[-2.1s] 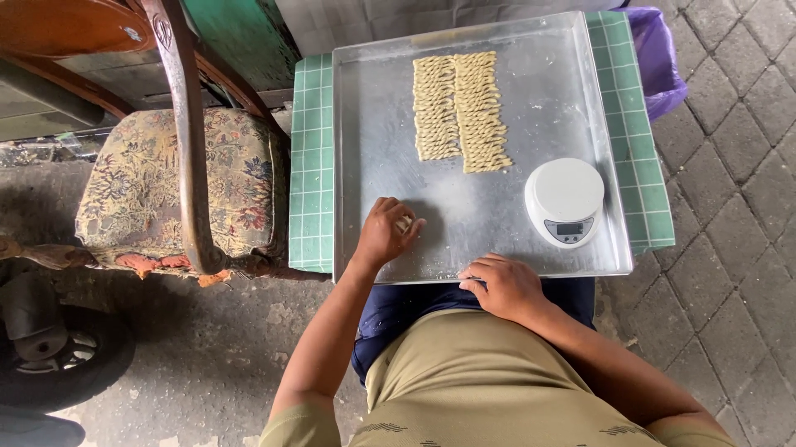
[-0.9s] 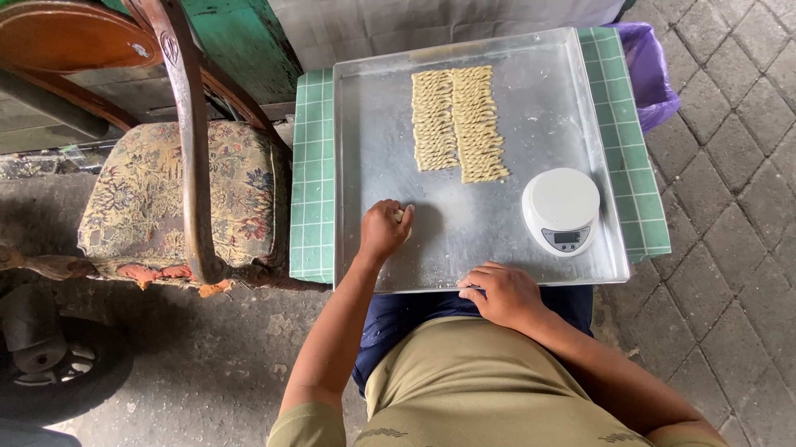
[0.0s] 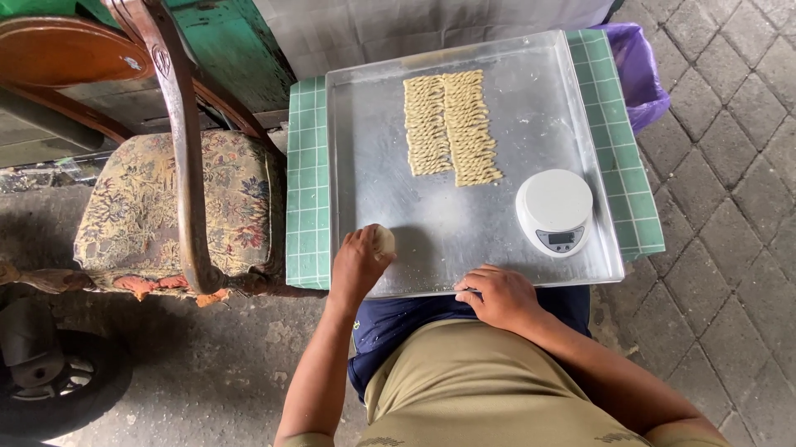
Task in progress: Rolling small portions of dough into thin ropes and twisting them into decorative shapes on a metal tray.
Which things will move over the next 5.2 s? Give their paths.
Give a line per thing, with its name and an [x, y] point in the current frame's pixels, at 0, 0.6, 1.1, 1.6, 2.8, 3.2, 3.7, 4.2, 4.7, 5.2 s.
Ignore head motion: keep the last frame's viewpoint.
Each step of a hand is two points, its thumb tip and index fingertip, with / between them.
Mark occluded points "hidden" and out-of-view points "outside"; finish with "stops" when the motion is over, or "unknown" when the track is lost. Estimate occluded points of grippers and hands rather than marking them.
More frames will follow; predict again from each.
large lump of pale dough: [383, 242] [382, 242] [369, 241] [426, 273] [443, 268] [422, 272] [429, 278] [437, 293] stops
left hand: [392, 260]/[377, 231] [382, 253]/[392, 227] [370, 243]/[380, 241] [399, 238]/[421, 247] [422, 250]/[442, 220] [446, 256]/[450, 263] [410, 255]/[435, 262] [421, 261]/[460, 253] [463, 296]/[452, 255] [402, 264]/[440, 232]
right hand: [459, 295]/[468, 294] [458, 296]/[468, 294] [458, 292]/[467, 293] [435, 291]/[434, 235] [436, 332]/[428, 260] [431, 340]/[438, 228] [422, 351]/[405, 264] [422, 346]/[406, 266] [424, 351]/[404, 272] [422, 327]/[413, 252]

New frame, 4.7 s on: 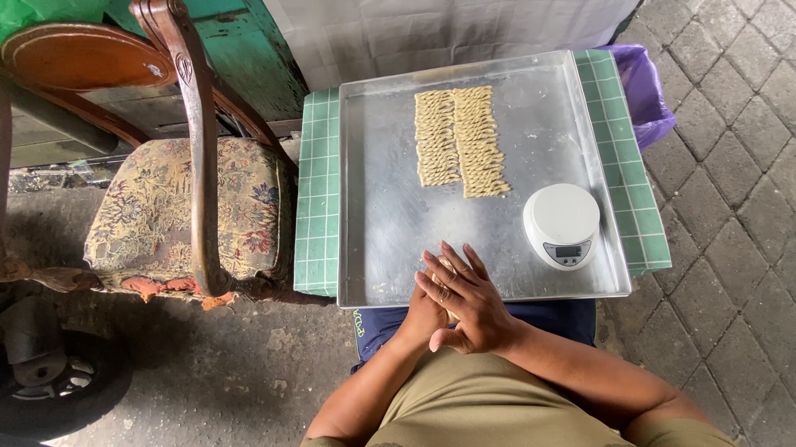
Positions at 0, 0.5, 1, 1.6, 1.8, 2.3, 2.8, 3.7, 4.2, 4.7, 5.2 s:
large lump of pale dough: [449, 296] [445, 293] [455, 294] [459, 288] [458, 289] [437, 283] [440, 269] [463, 278] [439, 272] [442, 282] [458, 267]
left hand: [470, 304]/[459, 263] [412, 270]/[449, 239] [385, 266]/[443, 241] [481, 302]/[455, 241] [484, 307]/[476, 266] [416, 238]/[420, 267] [415, 260]/[442, 236] [481, 306]/[455, 232] [437, 247]/[444, 268] [384, 252]/[424, 220] [424, 263]/[439, 223]
right hand: [432, 355]/[414, 277] [431, 331]/[423, 257] [426, 285]/[447, 298] [471, 241]/[453, 261] [493, 253]/[468, 208] [431, 349]/[419, 258] [447, 294]/[427, 237] [469, 229]/[448, 255] [498, 249]/[461, 220] [416, 292]/[413, 265] [439, 245]/[454, 261]

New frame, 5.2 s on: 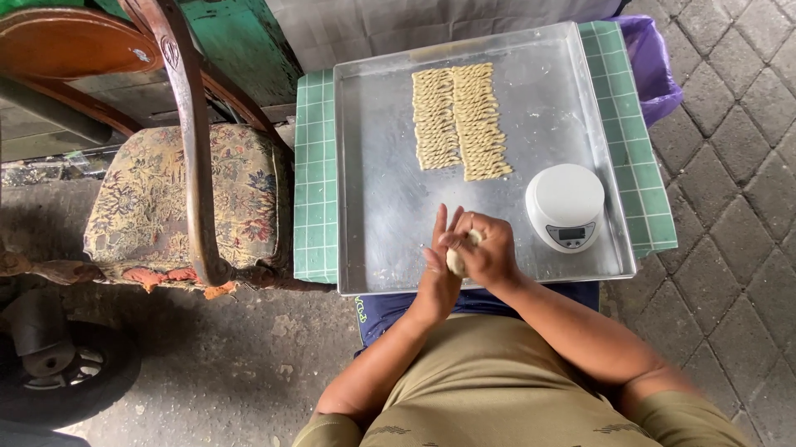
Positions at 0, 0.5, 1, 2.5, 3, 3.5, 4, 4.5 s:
large lump of pale dough: [460, 255] [446, 242] [432, 251] [404, 241] [376, 234] [384, 232] [383, 235] [375, 243]
small piece of pale dough: hidden hidden hidden [480, 242] [484, 257] [483, 262] [481, 263] [474, 254]
left hand: [425, 252]/[440, 209] [478, 244]/[463, 222] [450, 256]/[430, 221] [421, 247]/[409, 219] [382, 233]/[381, 226] [400, 225]/[389, 219] [400, 227]/[389, 206] [477, 268]/[474, 253]
right hand: [441, 233]/[456, 248] [521, 211]/[464, 186] [441, 260]/[435, 238] [478, 246]/[474, 241] [483, 264]/[483, 263] [480, 260]/[476, 253] [473, 265]/[476, 259] [476, 258]/[478, 249]

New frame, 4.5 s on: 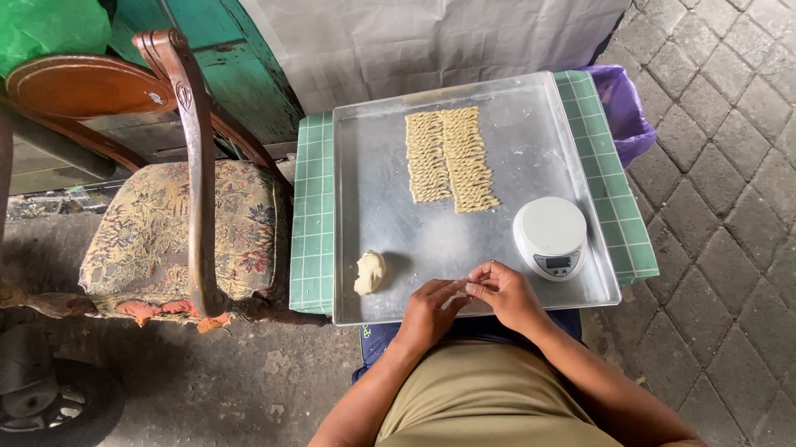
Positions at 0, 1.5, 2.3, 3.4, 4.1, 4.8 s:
small piece of pale dough: [465, 283] [454, 290] [449, 292] [451, 290] [461, 283] [464, 283]
left hand: [469, 297]/[466, 283] [454, 286]/[457, 286] [457, 284]/[458, 298] [455, 283]/[460, 291] [462, 290]/[460, 280] [459, 289]/[460, 280]
right hand: [468, 287]/[469, 278] [456, 292]/[452, 274] [455, 295]/[454, 282] [456, 293]/[449, 276] [464, 281]/[462, 291] [463, 285]/[461, 273]

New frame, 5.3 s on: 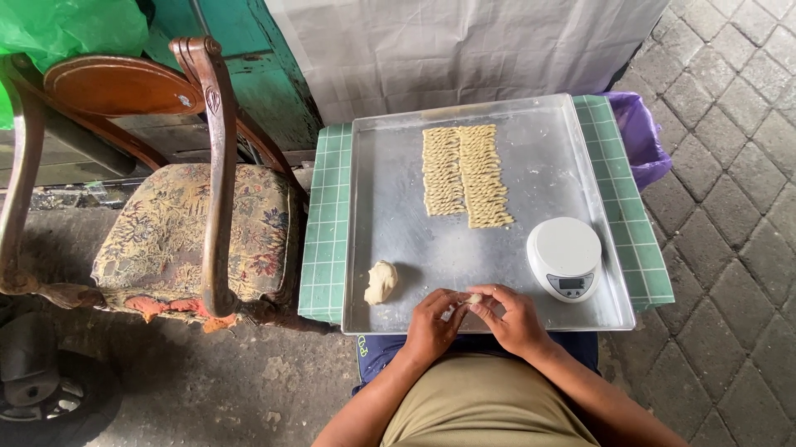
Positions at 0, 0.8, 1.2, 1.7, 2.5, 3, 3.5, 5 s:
small piece of pale dough: [474, 298] [479, 294] [475, 293] [513, 272] [570, 248] stops
left hand: [471, 304]/[471, 298] [457, 296]/[455, 298] [459, 298]/[460, 294] [468, 303]/[468, 301] [469, 305]/[471, 300] [461, 299]/[462, 298] [405, 276]/[400, 277] [400, 279]/[398, 265]
right hand: [471, 300]/[470, 291] [476, 298]/[473, 290] [477, 292]/[470, 286] [513, 274]/[509, 268] [515, 274]/[516, 273] [472, 312]/[473, 303] stops

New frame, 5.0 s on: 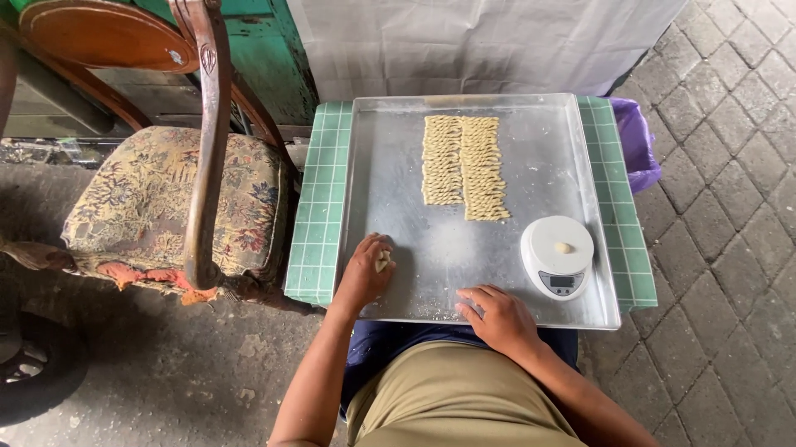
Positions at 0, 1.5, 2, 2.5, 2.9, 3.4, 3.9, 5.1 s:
large lump of pale dough: [382, 261] [378, 266] [375, 261] [373, 263] [373, 265] [372, 267] [365, 254] [386, 277]
left hand: [393, 266]/[391, 251] [388, 271]/[387, 255] [378, 266]/[384, 257] [379, 265]/[384, 253] [375, 285]/[383, 250] [375, 280]/[380, 258] [371, 260]/[365, 241] [386, 292]/[387, 265]

